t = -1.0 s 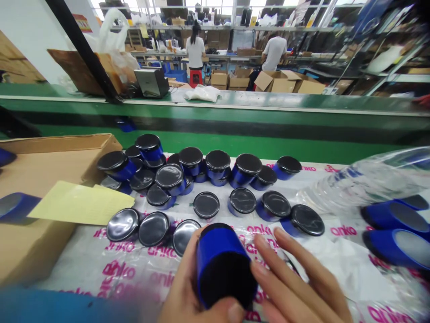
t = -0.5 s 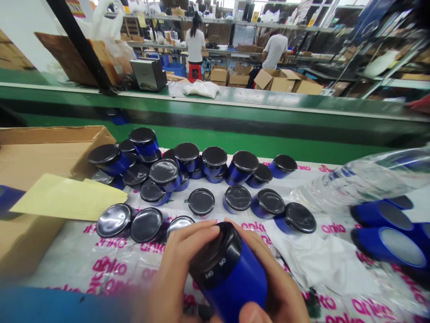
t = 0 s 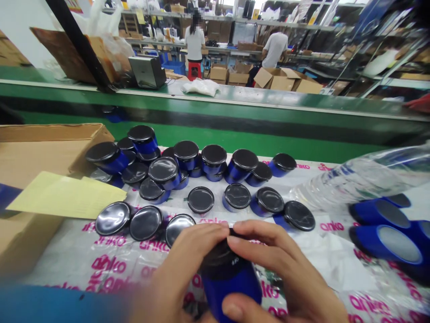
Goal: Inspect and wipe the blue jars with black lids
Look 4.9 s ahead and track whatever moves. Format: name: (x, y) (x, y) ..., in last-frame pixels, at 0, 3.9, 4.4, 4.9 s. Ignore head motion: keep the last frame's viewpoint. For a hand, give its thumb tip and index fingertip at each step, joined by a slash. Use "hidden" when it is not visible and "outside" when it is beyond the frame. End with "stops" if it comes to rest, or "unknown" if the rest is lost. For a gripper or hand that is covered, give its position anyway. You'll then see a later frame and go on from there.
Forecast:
blue jar with black lid: (230, 276) hidden hidden (215, 315)

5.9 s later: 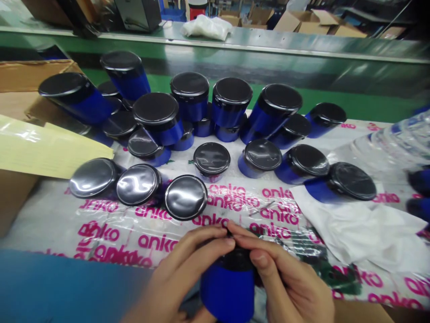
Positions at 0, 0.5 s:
left hand: (204, 286)/(232, 248) (231, 288)/(238, 252)
right hand: (247, 248)/(234, 240) (227, 275)/(230, 242)

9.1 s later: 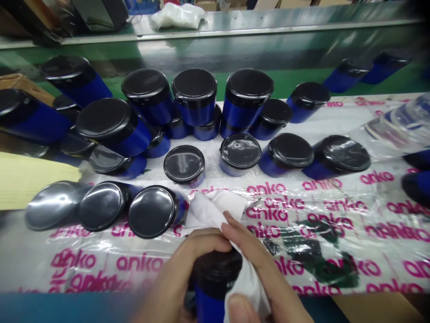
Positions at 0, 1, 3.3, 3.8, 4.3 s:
blue jar with black lid: (216, 284) (226, 289) (236, 284) (230, 283) hidden
white wiping cloth: (227, 224) (224, 221) hidden (269, 231) (288, 228)
left hand: (228, 286)/(228, 249) (221, 283)/(225, 243) (247, 307)/(245, 243) (246, 281)/(241, 240) unknown
right hand: (227, 238)/(214, 214) (234, 248)/(216, 235) unknown

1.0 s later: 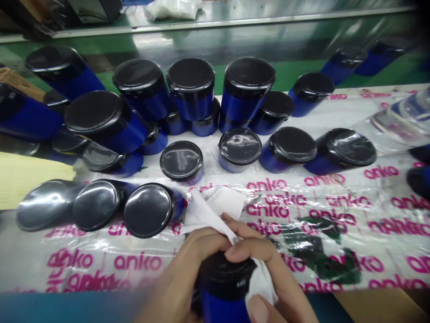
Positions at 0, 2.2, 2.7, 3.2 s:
blue jar with black lid: (226, 289) (235, 284) (229, 283) hidden
white wiping cloth: (222, 220) hidden (271, 230) (290, 227)
left hand: (221, 282)/(224, 241) (247, 307)/(245, 241) (246, 281)/(241, 238) unknown

